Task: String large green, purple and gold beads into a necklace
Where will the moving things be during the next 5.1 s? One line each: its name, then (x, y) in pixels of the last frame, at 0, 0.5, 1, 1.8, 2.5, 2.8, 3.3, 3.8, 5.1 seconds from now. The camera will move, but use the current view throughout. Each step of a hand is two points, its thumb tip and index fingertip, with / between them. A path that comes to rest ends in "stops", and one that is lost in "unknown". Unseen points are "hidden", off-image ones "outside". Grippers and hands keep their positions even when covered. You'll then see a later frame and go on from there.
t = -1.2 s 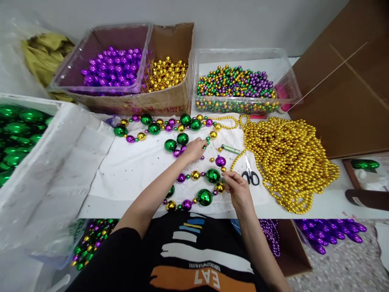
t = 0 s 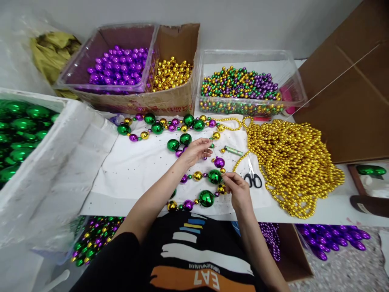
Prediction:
large-bead necklace in progress: (196, 202) (196, 202) (196, 202) (196, 202) (196, 202) (196, 202) (196, 202) (196, 202) (182, 210)
long beading needle: (217, 157) (226, 154) (211, 156) (213, 156) (228, 157) (221, 157) (212, 161) (212, 161) (214, 141)
medium purple bead: (219, 162) (229, 164) (217, 167) (218, 165) (229, 167) (225, 167) (217, 170) (216, 170) (182, 167)
small green bead: (212, 146) (226, 155) (213, 158) (214, 156) (228, 157) (221, 157) (213, 161) (213, 161) (187, 163)
medium gold bead: (216, 135) (212, 131) (200, 136) (207, 142) (227, 149) (219, 149) (208, 154) (208, 154) (192, 161)
small purple bead: (204, 157) (204, 157) (204, 157) (204, 157) (205, 157) (208, 149) (201, 141) (203, 145) (201, 157)
left hand: (212, 141)/(209, 141) (221, 133)/(216, 132) (199, 132)/(201, 134) (208, 141)/(206, 137) (209, 155)/(209, 154) (209, 151)/(209, 149) (201, 139)/(200, 139) (205, 144)/(202, 140) (188, 175)/(191, 171)
right hand: (224, 175)/(224, 176) (232, 178)/(232, 178) (223, 180)/(223, 180) (222, 177)/(222, 177) (227, 176)/(230, 179) (225, 178)/(228, 180) (220, 181)/(222, 182) (218, 179)/(224, 177) (218, 136)/(218, 143)

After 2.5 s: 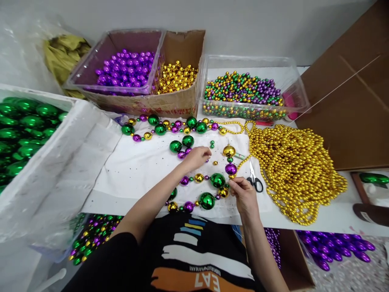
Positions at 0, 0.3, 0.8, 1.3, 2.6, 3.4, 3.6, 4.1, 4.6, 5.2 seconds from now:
large-bead necklace in progress: (197, 204) (197, 204) (197, 204) (197, 204) (183, 211) (188, 208) (187, 207) (186, 210) (180, 203) (184, 204)
long beading needle: (230, 160) (223, 160) (214, 163) (214, 163) (217, 143) (221, 155) (219, 144) (273, 84) (246, 112) (271, 117)
medium purple bead: (231, 170) (226, 170) (219, 172) (218, 172) (186, 168) (181, 161) (183, 165) (223, 167) (189, 171) (184, 175)
small green bead: (230, 160) (223, 160) (215, 163) (214, 163) (194, 162) (193, 159) (195, 165) (197, 166) (201, 168) (188, 172)
medium gold bead: (229, 152) (221, 152) (210, 156) (210, 156) (196, 162) (194, 164) (198, 169) (226, 158) (201, 168) (188, 174)
small purple bead: (207, 159) (210, 152) (204, 143) (206, 147) (207, 157) (203, 168) (207, 171) (233, 155) (211, 164) (200, 177)
left hand: (211, 158)/(211, 156) (211, 153)/(211, 151) (204, 141)/(203, 141) (207, 146)/(204, 142) (191, 176)/(193, 172) (191, 165)/(185, 165) (186, 162)/(189, 163) (194, 206)/(205, 186) (173, 181)/(174, 167) (197, 179)/(198, 179)
right hand: (228, 179)/(232, 182) (226, 181)/(229, 183) (222, 183)/(224, 185) (219, 181)/(225, 180) (221, 139)/(222, 145) (214, 160)/(214, 157) (219, 152)/(217, 155) (260, 116)/(258, 120) (239, 134)/(235, 140) (249, 144)/(245, 147)

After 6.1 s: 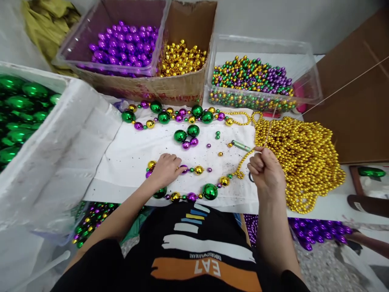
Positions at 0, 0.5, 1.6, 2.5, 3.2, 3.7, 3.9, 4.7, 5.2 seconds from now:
large-bead necklace in progress: (191, 197) (191, 197) (188, 190) (188, 190) (189, 188) (195, 172) (195, 175) (195, 187) (195, 187)
long beading needle: (272, 123) (312, 104) (198, 140) (213, 153) (212, 150) (227, 156) (229, 168) (225, 137) (214, 160)
medium purple bead: (184, 169) (169, 164) stops
large green bead: (180, 136) (180, 136) (182, 136) (186, 142) (183, 143) (183, 143) (183, 143) (187, 140) (195, 136)
left hand: (187, 167)/(180, 165) (214, 168)/(209, 169) (182, 141)/(184, 129) (192, 142)/(186, 138) (184, 158)/(186, 157) (195, 182)/(196, 173) (193, 178)/(195, 169) (194, 141)/(187, 135) (188, 126)/(200, 131)
right hand: (264, 148)/(258, 150) (281, 143)/(276, 142) (210, 156)/(205, 154) (226, 161)/(220, 160) (230, 161)/(227, 160) (248, 175)/(246, 172) (247, 182)/(246, 181) (237, 153)/(234, 153) (225, 176)/(222, 175)

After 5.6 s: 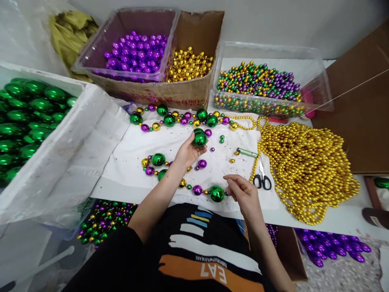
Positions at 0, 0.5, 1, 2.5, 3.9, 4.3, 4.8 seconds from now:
long beading needle: (215, 162) (221, 163) (217, 149) (231, 151) (247, 149) (234, 147) (233, 149)
large green bead: (200, 140) (210, 147) (223, 161) (240, 165) (248, 161) (240, 162) (240, 163)
small gold bead: (232, 161) (232, 161) (232, 161) (215, 143) (187, 136) (196, 143) (204, 143)
left hand: (193, 131)/(203, 135) (209, 145)/(211, 141) (221, 152)/(223, 152) (216, 142)/(216, 141) (187, 136)/(188, 135) (196, 142)/(198, 140) (204, 144)/(204, 143)
right hand: (228, 179)/(223, 178) (228, 176)/(225, 176) (228, 172)/(227, 174) (241, 176)/(241, 176) (250, 172)/(252, 172) (243, 173)/(243, 173) (242, 173)/(242, 174)

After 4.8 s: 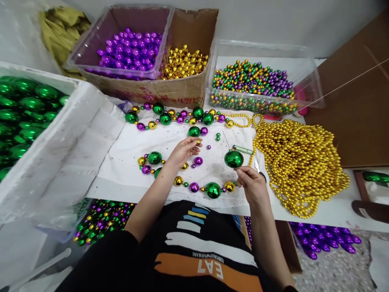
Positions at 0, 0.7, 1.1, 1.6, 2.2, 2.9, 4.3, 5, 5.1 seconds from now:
long beading needle: (228, 146) (214, 155) (209, 155) (210, 155) (212, 146) (223, 148) (208, 156) (210, 155) (213, 157)
large green bead: (233, 159) (222, 166) (219, 166) (218, 166) (218, 160) (227, 162) (215, 167) stops
small gold bead: (199, 141) (196, 138) (197, 141) (198, 142) (214, 149) (224, 150) (208, 156) (210, 155) (213, 157)
medium purple bead: (198, 161) (198, 161) (198, 161) (198, 161) (198, 161) (201, 157) (200, 142) (206, 147) (209, 147)
left hand: (199, 142)/(200, 141) (196, 137)/(197, 137) (197, 140)/(198, 139) (198, 140)/(199, 140) (203, 146)/(204, 142) (203, 161)/(203, 156) (200, 142)/(200, 137) (209, 148)/(206, 142) (213, 151)/(211, 143)
right hand: (237, 169)/(237, 170) (228, 176)/(228, 176) (225, 176)/(224, 176) (224, 175)/(224, 176) (222, 169)/(223, 171) (230, 174)/(232, 173) (220, 178)/(221, 177) stops

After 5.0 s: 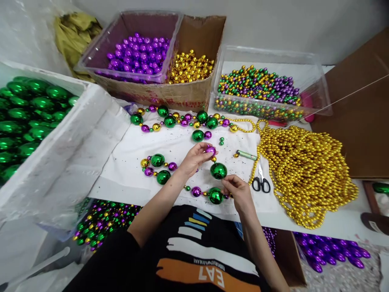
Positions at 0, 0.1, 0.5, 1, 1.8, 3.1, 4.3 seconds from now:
long beading needle: (214, 160) (216, 161) (239, 154) (226, 156) (221, 157) (217, 160) (217, 134)
large green bead: (218, 171) (220, 172) (239, 169) (232, 169) (227, 170) (224, 171) (220, 160)
small gold bead: (213, 160) (216, 161) (239, 157) (226, 158) (221, 158) (217, 160) hidden
medium purple bead: (210, 152) (214, 152) (240, 148) (223, 150) (217, 151) (213, 153) (217, 150)
small green bead: (222, 140) (222, 140) (224, 138) (216, 138) (210, 138) (209, 145) (218, 150)
left hand: (213, 152)/(210, 147) (217, 156)/(215, 148) (220, 143)/(225, 143) (217, 137)/(218, 136) (211, 137)/(210, 136) (209, 143)/(209, 142) (219, 117)/(220, 120)
right hand: (221, 180)/(223, 180) (221, 181)/(224, 182) (237, 178)/(240, 177) (236, 180)/(237, 179) (232, 180)/(233, 180) (229, 178)/(233, 175) (222, 141)/(218, 137)

